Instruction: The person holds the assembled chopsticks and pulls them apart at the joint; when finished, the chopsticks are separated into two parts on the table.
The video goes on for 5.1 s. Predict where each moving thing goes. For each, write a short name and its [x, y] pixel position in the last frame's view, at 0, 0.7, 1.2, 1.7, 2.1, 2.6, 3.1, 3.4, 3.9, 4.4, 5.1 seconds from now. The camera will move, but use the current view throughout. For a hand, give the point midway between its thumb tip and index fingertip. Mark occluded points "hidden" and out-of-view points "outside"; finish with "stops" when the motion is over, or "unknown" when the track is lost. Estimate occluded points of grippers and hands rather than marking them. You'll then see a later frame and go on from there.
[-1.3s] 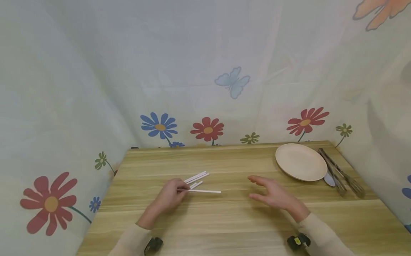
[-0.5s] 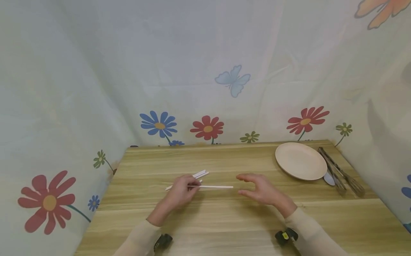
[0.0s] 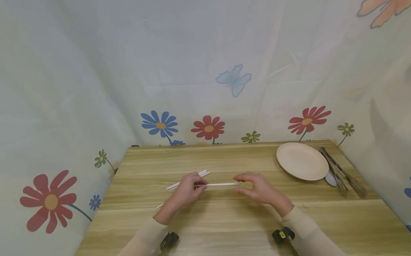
white chopstick tip half: [209, 185] [212, 187] [215, 190] [195, 182] [202, 185] [203, 186] [203, 188] [203, 190] [205, 191] stops
white chopstick handle half: [229, 184] [232, 185] [233, 190] [261, 183] [256, 184] [257, 189] [257, 194] [257, 196] [257, 203] [257, 210] [258, 218]
left hand: [204, 184] [210, 186] [211, 189] [193, 182] [198, 185] [199, 185] [199, 188] [199, 189] [201, 190] [201, 192] [202, 193]
right hand: [230, 183] [227, 185] [229, 188] [253, 182] [249, 184] [250, 188] [251, 192] [250, 195] [250, 202] [250, 208] [250, 216]

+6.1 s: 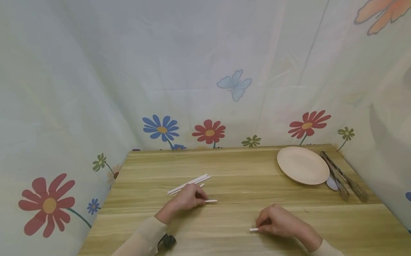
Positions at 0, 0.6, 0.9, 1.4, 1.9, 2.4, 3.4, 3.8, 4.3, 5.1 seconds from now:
left hand: [203, 199] [203, 200] [202, 200] [202, 201] [202, 201] [202, 201] [188, 193] [180, 194] [176, 198] [175, 200]

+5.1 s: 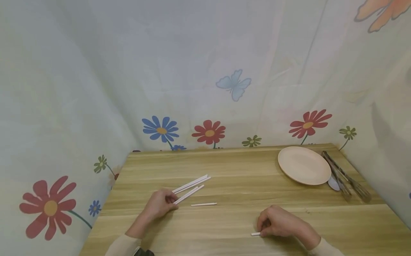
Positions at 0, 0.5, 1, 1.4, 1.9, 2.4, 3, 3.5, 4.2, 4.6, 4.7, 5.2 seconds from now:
white chopstick tip half: [176, 203] [177, 201] [177, 200] [177, 200] [181, 196] [187, 191] [193, 187] [200, 183] [212, 184] [216, 186] stops
white chopstick handle half: [195, 191] [194, 191] [194, 190] [194, 189] [198, 186] [206, 184] [212, 182] [220, 180] [234, 183] [238, 185] [239, 186] [236, 189]
left hand: [175, 201] [174, 200] [174, 199] [173, 198] [177, 195] [181, 191] [187, 186] [194, 183] [206, 183] [210, 185] [211, 186] [214, 187]
right hand: [255, 231] [255, 231] [254, 231] [254, 231] [254, 231] [251, 218] [245, 204] [240, 191] [235, 183] [232, 186] stops

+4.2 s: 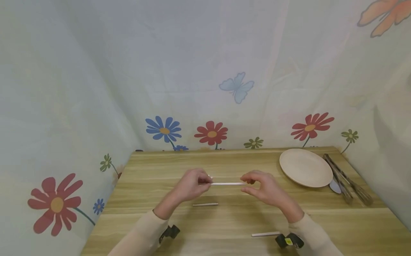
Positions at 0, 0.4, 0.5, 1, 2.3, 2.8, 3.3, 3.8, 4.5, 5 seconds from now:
white chopstick tip half: [214, 184] [218, 186] [218, 186] [219, 189] hidden [201, 186] [203, 188] [206, 192] [207, 196] [207, 197]
white chopstick handle half: [235, 183] [240, 186] [240, 187] [238, 190] hidden [263, 189] [264, 192] [264, 197] [263, 206] [262, 212]
left hand: [208, 183] [212, 185] [213, 186] [216, 188] unknown

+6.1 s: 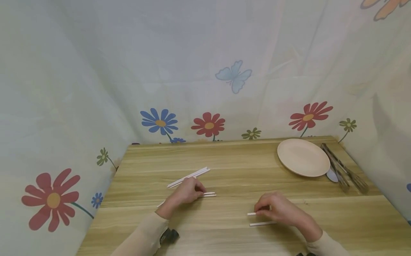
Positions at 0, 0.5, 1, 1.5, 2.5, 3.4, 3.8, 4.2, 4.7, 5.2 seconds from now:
white chopstick handle half: [258, 213] [257, 217] [257, 219] [257, 219] [257, 221] stops
left hand: [201, 191] [201, 192] [201, 192] [200, 191] [184, 187] [174, 190] [172, 193] [172, 194] [171, 194] [172, 191]
right hand: [250, 211] [249, 214] [249, 217] stops

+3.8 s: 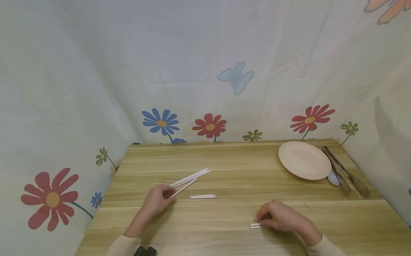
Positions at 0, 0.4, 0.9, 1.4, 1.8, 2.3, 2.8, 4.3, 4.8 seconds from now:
white chopstick tip half: [172, 196] [172, 196] [174, 196] [175, 193] [181, 187] [188, 182] [197, 177] [187, 167] [197, 171]
white chopstick handle half: [188, 184] [188, 184] [189, 185] [191, 183] [198, 179] [207, 177] [217, 173] [262, 166] [255, 170]
left hand: [172, 194] [172, 195] [171, 195] [172, 192] [177, 186] [184, 181] [193, 176] [187, 166] [195, 170]
right hand: [253, 222] [253, 222] [253, 222] [253, 220] [251, 208] [247, 194] [242, 182] [253, 165] [248, 170]

